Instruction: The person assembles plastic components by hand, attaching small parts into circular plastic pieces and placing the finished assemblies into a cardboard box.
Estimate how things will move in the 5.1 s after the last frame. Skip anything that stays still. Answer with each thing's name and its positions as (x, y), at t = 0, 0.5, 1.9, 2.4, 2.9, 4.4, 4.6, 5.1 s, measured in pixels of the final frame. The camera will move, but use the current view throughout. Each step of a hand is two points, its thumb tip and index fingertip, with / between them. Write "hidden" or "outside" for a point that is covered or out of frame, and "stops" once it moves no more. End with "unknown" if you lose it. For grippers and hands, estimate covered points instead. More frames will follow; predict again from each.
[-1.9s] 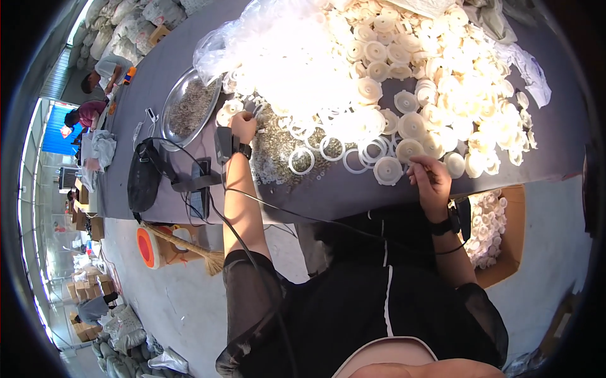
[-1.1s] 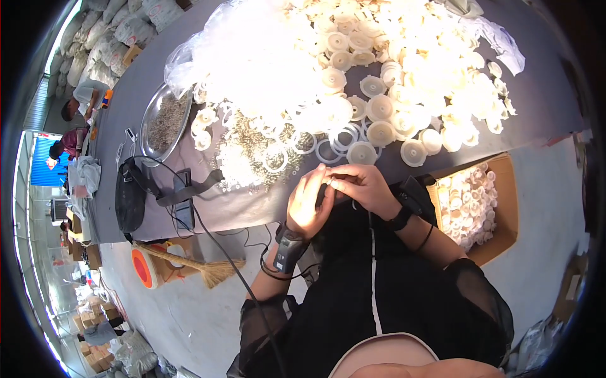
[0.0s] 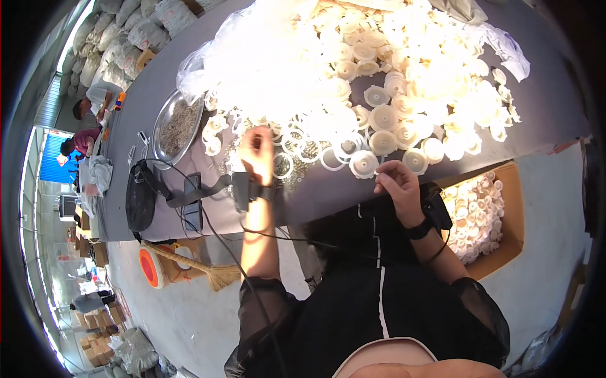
small white plastic pin: (376, 172) (365, 172) (327, 198) (349, 185) (394, 152) hidden hidden hidden
left hand: (266, 135)/(266, 132) (244, 149)/(242, 145) (322, 203)/(323, 194) (345, 185)/(346, 169) (363, 119)/(363, 105) (353, 194)/(349, 176) (354, 203)/(350, 185) (282, 199)/(276, 191)
right hand: (380, 176)/(377, 171) (370, 174)/(368, 170) (338, 199)/(331, 196) (359, 191)/(352, 183) (400, 158)/(394, 150) (366, 194)/(371, 171) (361, 205)/(362, 180) (375, 182)/(364, 176)

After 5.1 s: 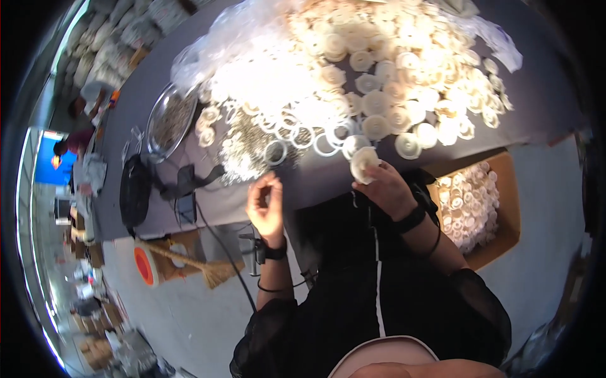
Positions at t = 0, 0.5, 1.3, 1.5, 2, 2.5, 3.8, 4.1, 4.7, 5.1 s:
white round plastic cap: (365, 164) (338, 179) (323, 213) (324, 214) (331, 212) (333, 222) (353, 181) hidden hidden hidden
left hand: (277, 185)/(271, 177) (240, 184)/(236, 180) (314, 200)/(316, 195) (316, 201)/(318, 197) (323, 226)/(325, 201) (333, 230)/(327, 215) (338, 204)/(333, 179) (324, 191)/(317, 167) (231, 141)/(228, 138) (222, 143)/(218, 140)
right hand: (369, 165)/(358, 160) (340, 177)/(330, 174) (331, 210)/(328, 203) (331, 210)/(328, 204) (336, 210)/(336, 202) (341, 218)/(342, 212) (356, 185)/(359, 170) (426, 88)/(437, 76) (379, 146)/(373, 137) (363, 159)/(357, 153)

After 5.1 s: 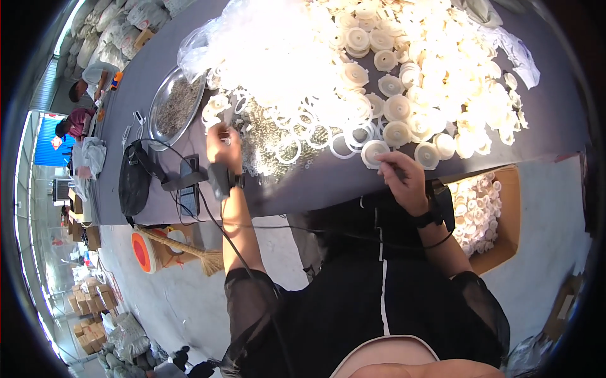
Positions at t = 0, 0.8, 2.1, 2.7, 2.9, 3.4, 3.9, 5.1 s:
small white plastic pin: hidden (349, 184) (347, 172) (343, 172) (349, 169) (377, 163) (409, 148) (384, 167)
left hand: (231, 133)/(226, 129) (309, 169)/(304, 163) (321, 166)/(318, 159) (335, 177)/(336, 164) (340, 172)/(341, 159) (368, 160)/(375, 155) (381, 110)/(378, 95) (376, 167)/(369, 155)
right hand: (383, 165)/(377, 159) (353, 185)/(347, 179) (352, 175)/(347, 169) (350, 172)/(343, 165) (356, 174)/(351, 167) (386, 175)/(384, 164) (408, 156)/(408, 148) (388, 175)/(386, 159)

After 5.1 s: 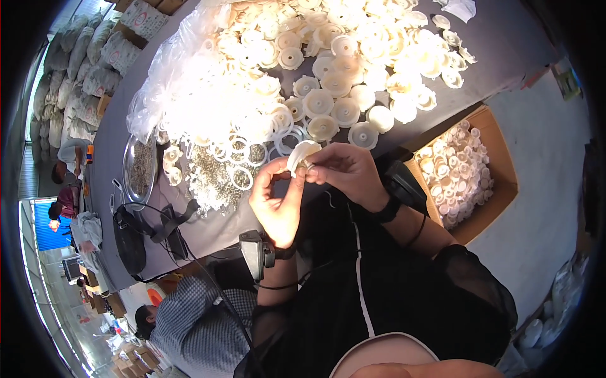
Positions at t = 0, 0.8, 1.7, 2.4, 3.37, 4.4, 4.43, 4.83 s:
white round plastic cap: (303, 156) (336, 156) (302, 214) (302, 218) (323, 162) hidden hidden hidden
left hand: (301, 171)/(289, 161) (262, 200)/(257, 194) (284, 205)/(283, 200) (294, 224)/(294, 208) (295, 201)/(289, 188) (204, 174)/(200, 171) (205, 176)/(201, 172) (213, 177)/(206, 173)
right hand: (314, 174)/(309, 159) (341, 156)/(326, 154) (312, 207)/(307, 199) (312, 215)/(309, 209) (326, 163)/(326, 149) (327, 145)/(317, 141) (321, 150)/(312, 146) (312, 169)/(302, 168)

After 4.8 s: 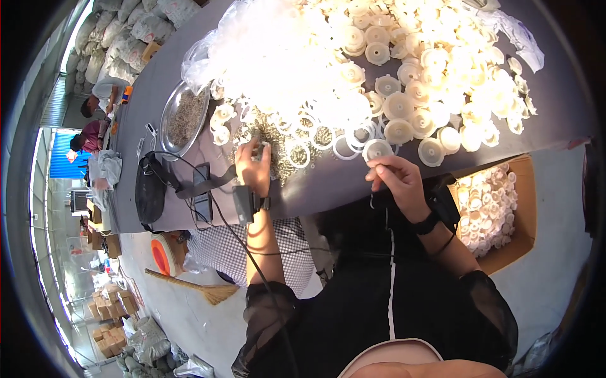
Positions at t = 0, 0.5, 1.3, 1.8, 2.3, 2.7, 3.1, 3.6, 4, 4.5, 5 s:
small white plastic pin: hidden hidden (387, 161) (404, 160) (379, 180) (373, 181) (365, 183) (358, 188) (369, 186) (358, 186) (352, 192)
left hand: (265, 148)/(258, 141) (269, 148)/(270, 150) (367, 103)/(368, 94) (374, 59)/(371, 48) (324, 162)/(319, 157) (297, 153)/(292, 148) (309, 156)/(297, 146) (267, 202)/(246, 196) (255, 179)/(243, 173) (259, 182)/(254, 175) (344, 196)/(345, 185)
right hand: (378, 169)/(369, 165) (358, 182)/(348, 177) (390, 169)/(387, 158) (407, 168)/(406, 158) (383, 185)/(377, 174) (378, 186)/(372, 173) (370, 188)/(364, 176) (363, 193)/(357, 185) (373, 192)/(369, 182) (363, 192)/(357, 183) (362, 194)/(354, 188)

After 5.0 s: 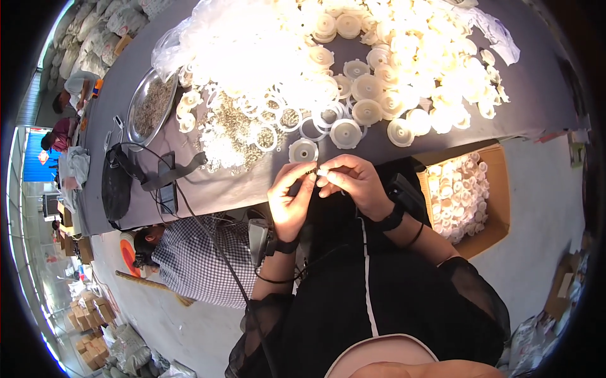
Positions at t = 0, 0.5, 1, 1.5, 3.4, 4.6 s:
white round plastic cap: hidden hidden hidden (337, 86) (357, 156) (338, 173)
small white plastic pin: (321, 172) (339, 164) (366, 143) (367, 136) hidden hidden
small metal spring: (311, 171) (333, 160) hidden hidden hidden hidden
left hand: (312, 176)/(313, 164) (329, 166)/(330, 153) (340, 92)/(346, 76) (330, 80)/(335, 72) (267, 171)/(263, 168) (231, 180)/(228, 173)
right hand: (331, 174)/(324, 167) (347, 169)/(340, 163) (373, 150)/(368, 142) (373, 143)/(369, 135) (364, 155)/(348, 152) (341, 171)/(331, 162)

